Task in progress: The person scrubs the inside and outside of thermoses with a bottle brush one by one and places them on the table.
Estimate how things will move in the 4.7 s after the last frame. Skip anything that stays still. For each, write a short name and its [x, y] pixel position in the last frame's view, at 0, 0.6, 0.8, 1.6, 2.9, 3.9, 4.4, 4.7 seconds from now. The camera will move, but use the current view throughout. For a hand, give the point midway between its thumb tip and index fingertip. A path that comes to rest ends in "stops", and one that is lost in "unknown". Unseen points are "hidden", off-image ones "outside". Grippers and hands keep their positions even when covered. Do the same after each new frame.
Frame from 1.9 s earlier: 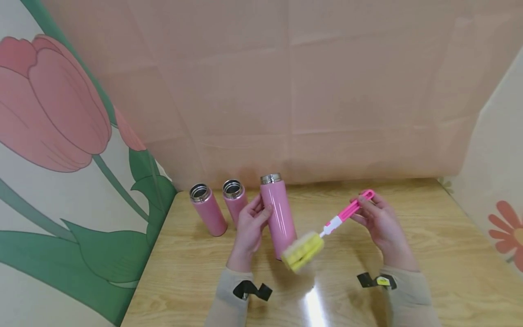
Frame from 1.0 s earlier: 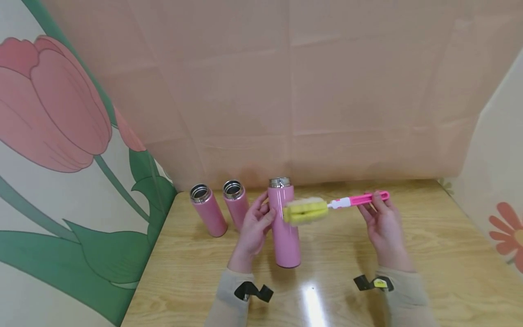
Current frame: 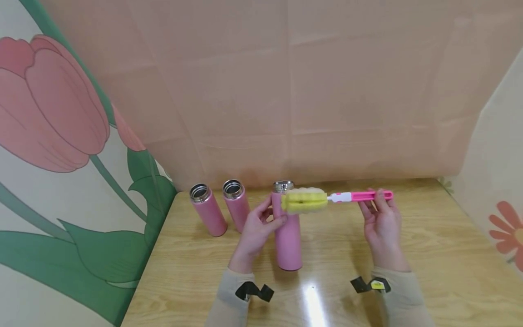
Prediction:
yellow sponge bottle brush with pink handle: [337, 197] [338, 196] [339, 197] [335, 207] [331, 226] [338, 200] stops
left hand: [291, 204] [291, 206] [291, 205] [287, 203] [281, 200] [291, 205] stops
right hand: [388, 191] [389, 191] [389, 191] [382, 192] [370, 197] [387, 191] [393, 190] [392, 190]

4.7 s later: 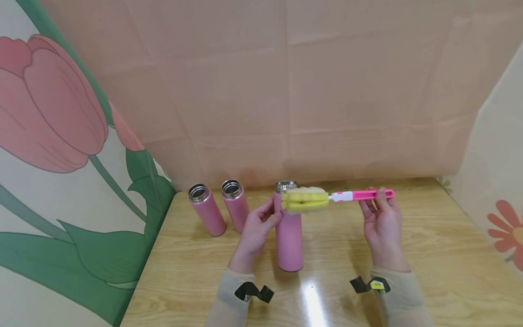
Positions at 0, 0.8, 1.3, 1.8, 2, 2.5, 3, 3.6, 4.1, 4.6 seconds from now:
pink thermos: [288, 227] [283, 224] [278, 219] [276, 217] [277, 217] [285, 225] [286, 227] [289, 227] [286, 227] [285, 225]
yellow sponge bottle brush with pink handle: [338, 197] [330, 210] [326, 222] [325, 233] [326, 231] [335, 201] [336, 198] [338, 197] [339, 195] [333, 205]
left hand: [289, 204] [283, 201] [278, 198] [274, 196] [275, 196] [281, 199] [289, 204] [290, 206] [288, 206] [284, 203]
right hand: [389, 189] [378, 191] [368, 194] [362, 199] [364, 197] [382, 190] [387, 190] [391, 190] [393, 189] [383, 191]

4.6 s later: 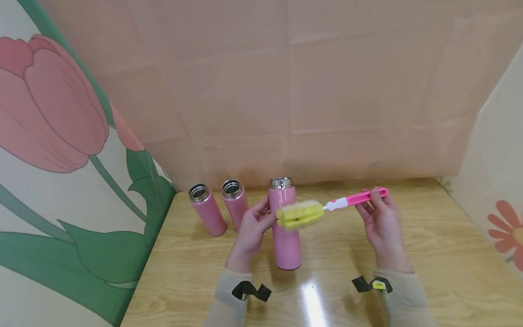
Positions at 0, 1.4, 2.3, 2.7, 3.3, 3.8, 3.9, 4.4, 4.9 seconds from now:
yellow sponge bottle brush with pink handle: [333, 205] [330, 230] [336, 202] [337, 201] [341, 198] [339, 201] [337, 204] [332, 227] [330, 217]
right hand: [383, 191] [368, 197] [387, 190] [390, 190] [394, 190] [391, 191] [389, 191] [371, 195] [373, 193]

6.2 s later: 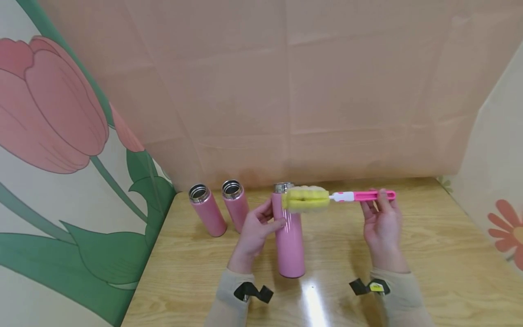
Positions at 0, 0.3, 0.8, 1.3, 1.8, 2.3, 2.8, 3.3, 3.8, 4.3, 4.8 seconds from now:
pink thermos: [288, 231] [287, 231] [284, 225] [279, 216] [281, 210] [283, 211] [282, 212] [284, 216] [280, 211] [276, 208] [273, 205]
yellow sponge bottle brush with pink handle: [340, 197] [340, 194] [332, 212] [335, 238] [332, 240] [333, 242] [338, 241] [341, 243] [358, 229] [365, 215] [353, 221]
left hand: [292, 208] [290, 208] [285, 204] [278, 197] [278, 191] [279, 192] [280, 194] [282, 196] [282, 195] [281, 196] [279, 198]
right hand: [391, 190] [393, 190] [376, 193] [371, 203] [379, 216] [382, 218] [387, 216] [388, 217] [408, 211] [412, 213] [391, 227]

